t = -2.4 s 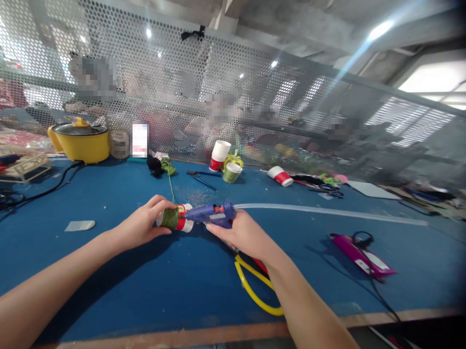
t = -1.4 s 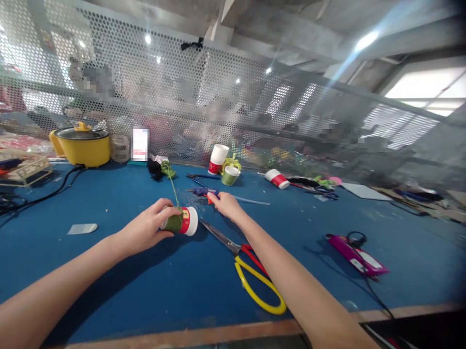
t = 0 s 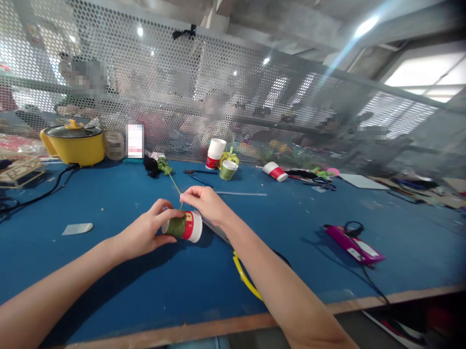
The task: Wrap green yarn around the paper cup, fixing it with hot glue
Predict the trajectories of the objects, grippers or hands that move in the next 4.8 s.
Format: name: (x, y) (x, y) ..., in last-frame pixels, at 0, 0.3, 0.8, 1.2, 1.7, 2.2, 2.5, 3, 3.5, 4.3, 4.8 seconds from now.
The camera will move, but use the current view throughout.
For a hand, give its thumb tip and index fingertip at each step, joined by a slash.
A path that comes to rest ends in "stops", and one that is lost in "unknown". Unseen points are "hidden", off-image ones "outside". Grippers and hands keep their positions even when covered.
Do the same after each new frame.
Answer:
left hand: (173, 235)/(184, 217) (178, 234)/(181, 208) (177, 236)/(182, 212) (173, 231)/(182, 211) (173, 228)/(180, 205) (179, 226)/(176, 211) (177, 230)/(179, 209) (178, 232)/(181, 211) (179, 241)/(188, 215) (173, 235)/(180, 213) (168, 231)/(177, 213)
right hand: (180, 195)/(181, 202) (186, 191)/(190, 193) (184, 195)/(187, 196) (182, 199)/(185, 201) (182, 200)/(185, 203) (180, 201)/(183, 204) (180, 201)/(184, 203) (181, 203)/(183, 204) (176, 204)/(180, 205) (207, 205)/(209, 202) (214, 195)/(215, 199)

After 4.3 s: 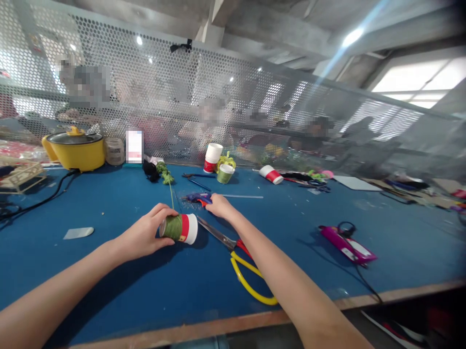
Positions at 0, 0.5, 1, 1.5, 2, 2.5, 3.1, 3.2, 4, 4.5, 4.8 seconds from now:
yarn-wrapped paper cup: (179, 228) (177, 225) (174, 220) (174, 220) (173, 220) (171, 218) (173, 220) (174, 220) (172, 219) stops
blue hot glue gun: (202, 199) (212, 191) (211, 204) (210, 206) (210, 208) stops
left hand: (172, 238)/(179, 217) (168, 234)/(176, 216) (165, 229)/(173, 212) (164, 227)/(173, 211) (166, 227)/(173, 210) (165, 226)/(171, 209) (164, 227)/(173, 211) (164, 227)/(173, 211) (166, 226)/(172, 209) stops
right hand: (205, 208)/(207, 205) (212, 199)/(213, 202) (204, 216)/(208, 222) (203, 217)/(210, 226) (204, 219)/(211, 228) stops

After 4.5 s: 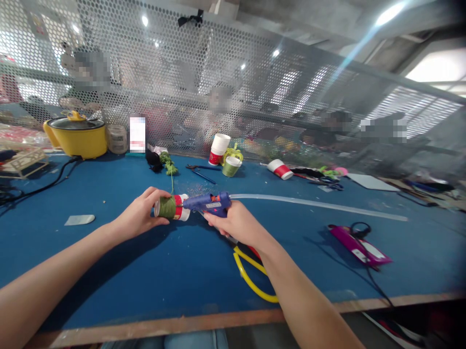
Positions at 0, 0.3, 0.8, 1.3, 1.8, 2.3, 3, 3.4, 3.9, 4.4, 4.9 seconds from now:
yarn-wrapped paper cup: (172, 207) (172, 209) (176, 212) (177, 211) (178, 213) (182, 218) (181, 219) (183, 223) (183, 223) (183, 221) (183, 218)
blue hot glue gun: (211, 203) (212, 202) (212, 197) (210, 194) (211, 188) (217, 193) stops
left hand: (169, 218)/(170, 199) (168, 217)/(172, 199) (167, 218)/(176, 203) (165, 219)/(176, 204) (169, 222)/(178, 204) (169, 225)/(183, 213) (175, 228)/(178, 207) (177, 233)/(181, 210) (173, 231)/(182, 211) (179, 229)/(181, 207) (177, 227)/(178, 207)
right hand: (205, 215)/(212, 224) (206, 213)/(212, 223) (206, 210)/(212, 218) (203, 205)/(209, 209) (212, 190)/(214, 199) (176, 195)/(181, 206) (187, 188)/(191, 191) (186, 189)/(188, 191) (182, 195)/(185, 199) stops

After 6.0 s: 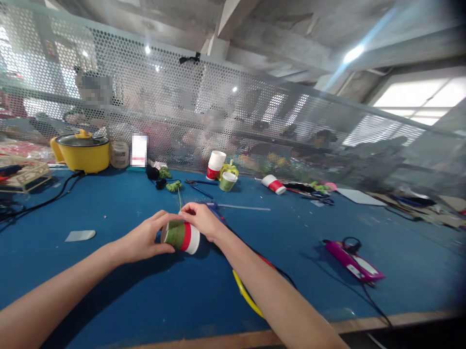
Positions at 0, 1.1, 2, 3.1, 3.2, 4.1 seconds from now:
blue hot glue gun: (212, 207) (208, 208) (219, 207) (215, 217) (215, 217) (212, 214)
left hand: (173, 248)/(184, 221) (170, 249)/(181, 225) (164, 237)/(178, 218) stops
right hand: (178, 214)/(180, 216) (214, 217)/(219, 216) (211, 220)/(211, 226) (209, 227)/(220, 237) (209, 227)/(221, 238) (206, 225)/(214, 232)

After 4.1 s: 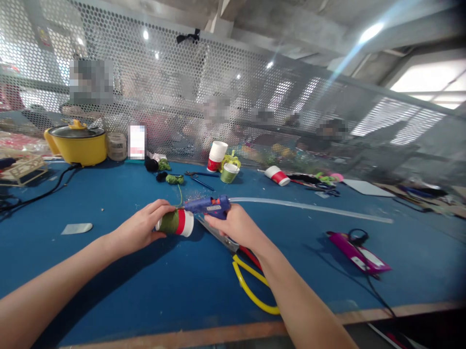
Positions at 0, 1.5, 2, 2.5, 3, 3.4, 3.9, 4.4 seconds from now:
blue hot glue gun: (212, 206) (214, 211) (213, 207) (218, 196) (211, 198) (219, 200) stops
right hand: (206, 217)/(214, 224) (208, 222)/(221, 232) (207, 218)/(215, 227) (210, 206)/(214, 208) (214, 199)/(219, 206) (179, 193)/(179, 214) (182, 197)/(184, 198) (181, 198)/(183, 200)

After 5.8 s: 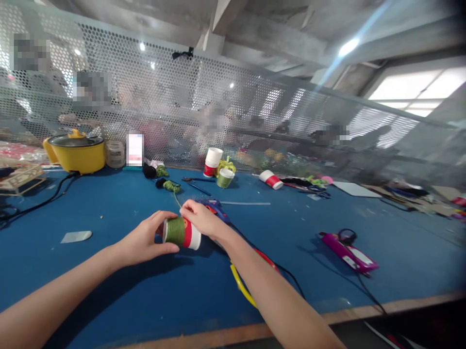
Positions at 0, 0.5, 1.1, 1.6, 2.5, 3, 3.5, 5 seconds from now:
yarn-wrapped paper cup: (183, 233) (182, 231) (181, 232) (182, 236) (178, 228) (176, 226) (175, 225) (172, 223)
blue hot glue gun: (215, 207) (215, 207) (215, 207) (215, 207) (211, 201) (216, 196) (211, 207) (210, 214)
left hand: (176, 245)/(178, 218) (176, 239)/(178, 219) (173, 242)/(178, 222) (172, 246)/(181, 222) (168, 238)/(176, 217) (166, 235)/(175, 215) stops
right hand: (181, 210)/(182, 215) (181, 209)/(182, 214) (177, 208)/(180, 213) (169, 203)/(172, 207) (216, 211)/(215, 207) (209, 206)/(209, 208) (205, 219)/(211, 226) (204, 225)/(217, 235)

